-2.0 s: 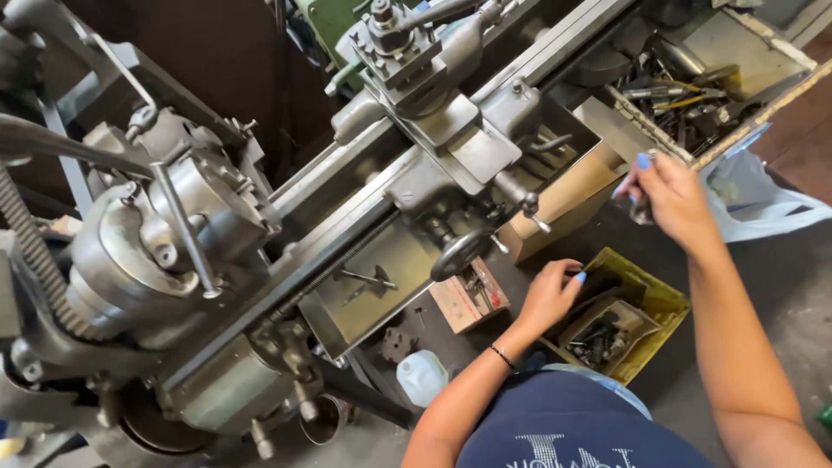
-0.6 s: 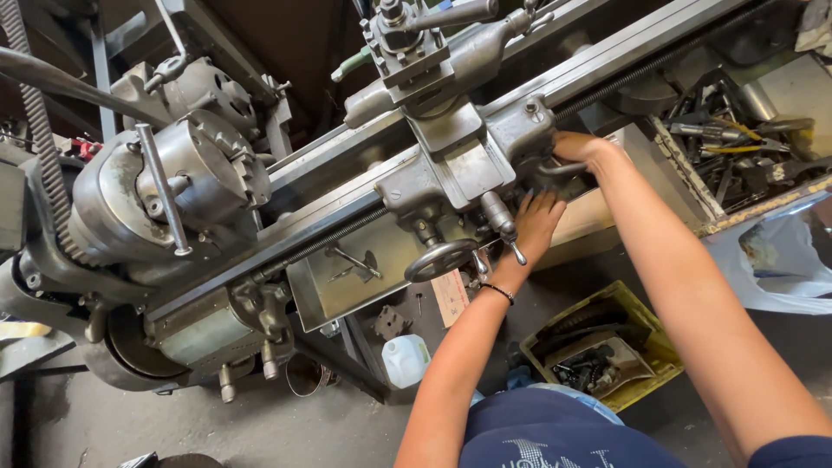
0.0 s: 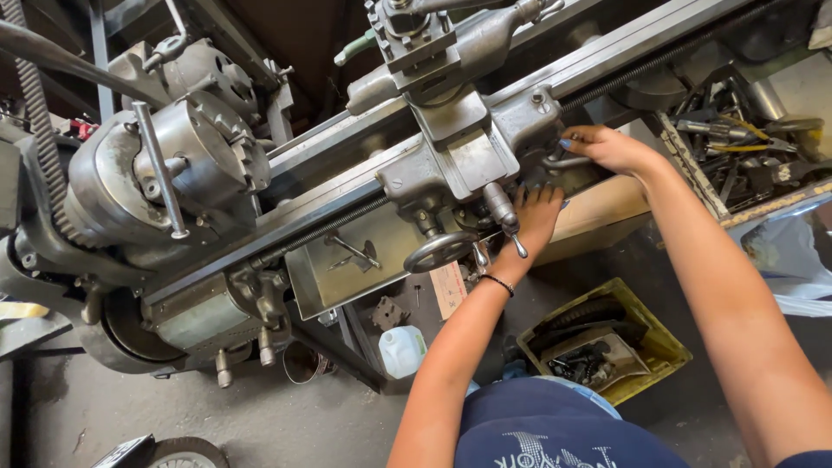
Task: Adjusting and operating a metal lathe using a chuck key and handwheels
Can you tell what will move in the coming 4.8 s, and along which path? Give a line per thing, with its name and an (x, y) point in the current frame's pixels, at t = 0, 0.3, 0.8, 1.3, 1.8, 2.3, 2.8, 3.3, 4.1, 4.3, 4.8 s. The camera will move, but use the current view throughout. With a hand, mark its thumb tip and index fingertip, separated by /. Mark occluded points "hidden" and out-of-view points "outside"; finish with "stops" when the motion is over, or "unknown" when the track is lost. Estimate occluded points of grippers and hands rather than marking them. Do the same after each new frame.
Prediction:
metal engine valve: (354, 251) (354, 251) (354, 251) (354, 251) (359, 250) (325, 264) (270, 196) (284, 130) (288, 114) stops
left hand: (563, 197)/(560, 192) (563, 228)/(570, 209) (489, 301)/(494, 288) (334, 315)/(330, 303) (321, 273)/(328, 268) (310, 280)/(317, 266) (279, 241)/(267, 212) (313, 266)/(310, 249) (325, 276)/(326, 266) (293, 266)/(274, 255) (70, 154)/(133, 173)
right hand: (565, 143)/(562, 144) (568, 153)/(562, 147) (554, 229)/(540, 212) (340, 289)/(340, 278) (370, 272)/(373, 266) (319, 317)/(328, 292) (308, 198)/(299, 176) (294, 125)/(293, 118) (302, 99)/(285, 87) (304, 97)/(286, 88) (303, 101)/(290, 92)

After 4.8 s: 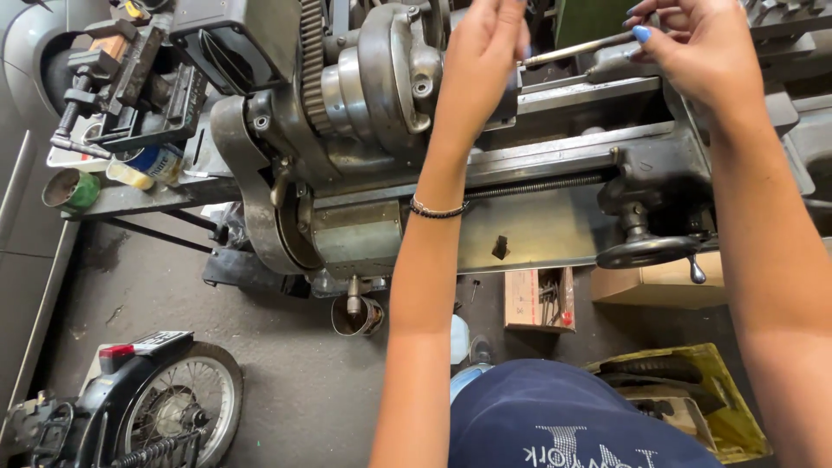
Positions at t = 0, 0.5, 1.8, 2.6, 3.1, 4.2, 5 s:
metal engine valve: (585, 48) (588, 47) (553, 56) (538, 59) (534, 63) hidden hidden
T-handle chuck key: (494, 67) (500, 69) (494, 53) (493, 59) (490, 56) (477, 94) (482, 79)
left hand: outside/(522, 41) (423, 33)/(457, 42) (477, 118)/(476, 120) (485, 119)/(486, 121) (501, 117)/(503, 121) (554, 147)/(567, 135) (548, 64)/(542, 54)
right hand: (641, 31)/(636, 16) (631, 44)/(633, 19) (565, 73)/(557, 32) (537, 81)/(529, 44) (539, 86)/(529, 44) (504, 101)/(467, 79) (494, 85)/(480, 67)

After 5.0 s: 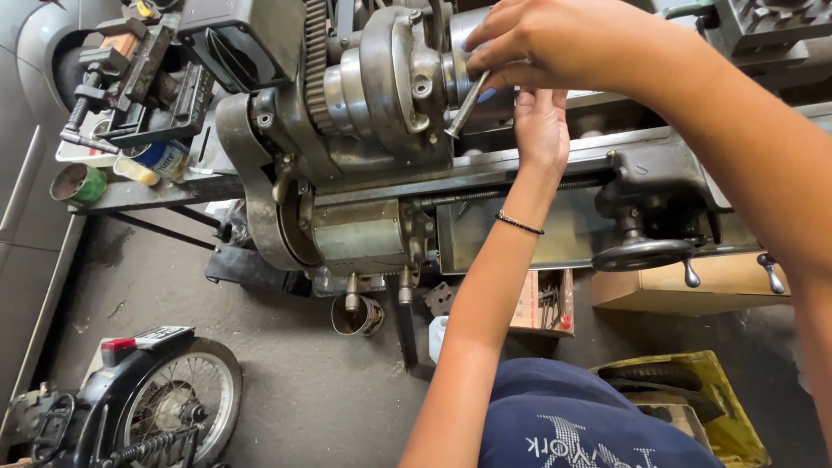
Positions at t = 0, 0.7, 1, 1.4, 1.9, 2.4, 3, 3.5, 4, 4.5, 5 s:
T-handle chuck key: (478, 86) (485, 65) (471, 55) (497, 66) (494, 65) (494, 76) (497, 79) (507, 80) (550, 72) (516, 223) (531, 248)
left hand: (545, 72)/(540, 62) (605, 133)/(600, 118) (592, 180)/(603, 157) (592, 209)/(600, 185) (565, 206)/(575, 195) (556, 199)/(565, 192) (554, 204)/(565, 195) (549, 205)/(562, 197) (509, 203)/(517, 199) (476, 222)/(481, 210) (465, 222)/(471, 210)
right hand: (489, 92)/(475, 74) (503, 72)/(405, 64) (497, 59)/(437, 67) (466, 105)/(438, 78) (440, 80)/(472, 62) (445, 67)/(481, 61) (447, 60)/(486, 50) (455, 60)/(498, 50) (480, 61)/(532, 49) (520, 233)/(525, 230) (528, 240)/(524, 231)

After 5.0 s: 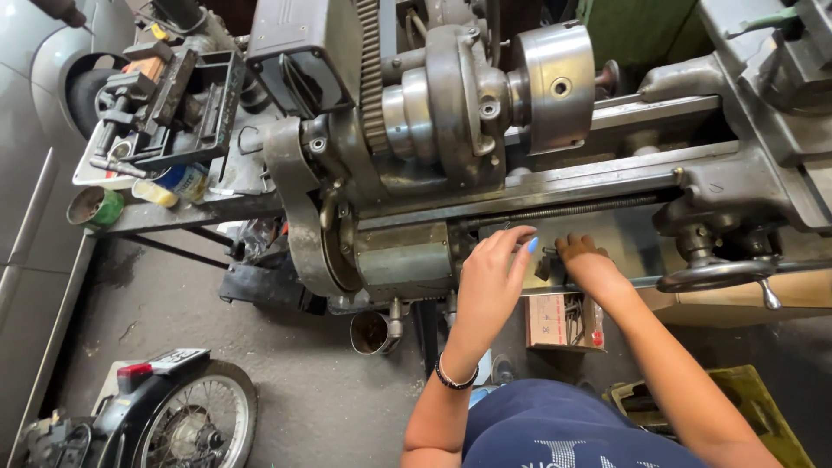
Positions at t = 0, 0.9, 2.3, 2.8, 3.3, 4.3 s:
carriage handwheel: (715, 276) (715, 276) (729, 269) (721, 267) (727, 272) (692, 274)
lathe carriage with tool post: (796, 149) (796, 149) outside outside outside outside
left hand: (532, 245)/(535, 232) (317, 129)/(272, 109) (784, 265)/(765, 262) (703, 248)/(709, 262) (703, 252)/(721, 253) (645, 278)/(670, 283)
right hand: (568, 256)/(562, 247) (512, 270)/(526, 265) (758, 280)/(762, 300) (759, 277)/(765, 298) (698, 283)/(704, 304) (724, 294)/(743, 317)

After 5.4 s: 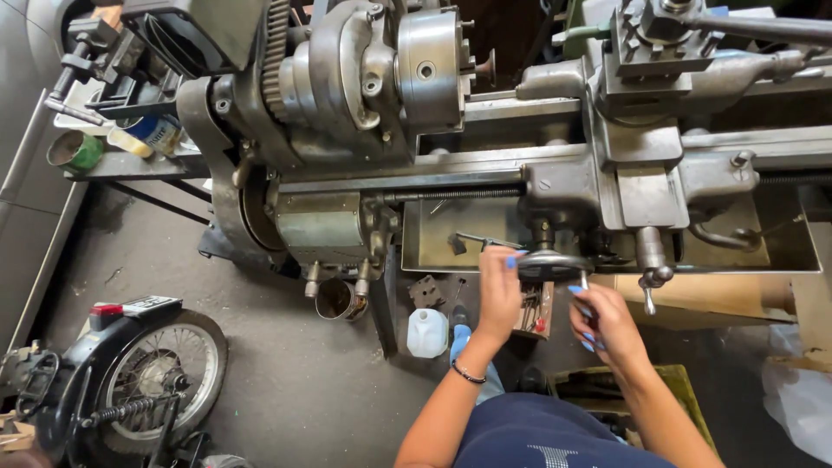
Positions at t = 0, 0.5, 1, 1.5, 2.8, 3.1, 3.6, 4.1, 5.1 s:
carriage handwheel: (550, 265) (542, 265) (530, 263) (519, 267) (514, 262) (510, 257) (516, 269) stops
lathe carriage with tool post: (643, 161) (634, 161) (617, 160) (609, 164) (597, 165) stops
cross-slide ball crank: (655, 274) (655, 274) (655, 274) (655, 274) (655, 274) (655, 274) (635, 294) (625, 286) (630, 287)
left hand: (511, 259)/(521, 260) (508, 252)/(518, 251) (511, 255)/(523, 254) (475, 257)/(501, 257) (531, 265)/(538, 259) (538, 272)/(539, 255) (509, 264)/(503, 252) (525, 268)/(517, 252) (534, 272)/(526, 256)
right hand: (571, 283)/(579, 310) (489, 289)/(498, 304) (525, 298)/(523, 311) (492, 281)/(500, 307) (480, 283)/(482, 308) (459, 301)/(467, 310) (597, 316)/(599, 320) (570, 285)/(581, 303) (586, 284)/(590, 306)

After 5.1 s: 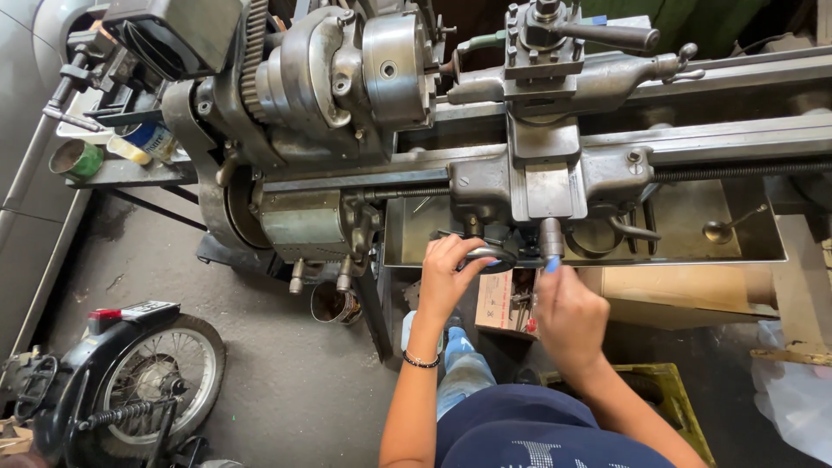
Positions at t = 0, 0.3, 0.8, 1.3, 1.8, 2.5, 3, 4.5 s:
right hand: (541, 271)/(546, 293) (537, 283)/(534, 301) (559, 275)/(534, 287) (535, 285)/(540, 293) (567, 283)/(553, 300) (525, 282)/(533, 289) (548, 288)/(554, 284) (528, 284)/(528, 281)

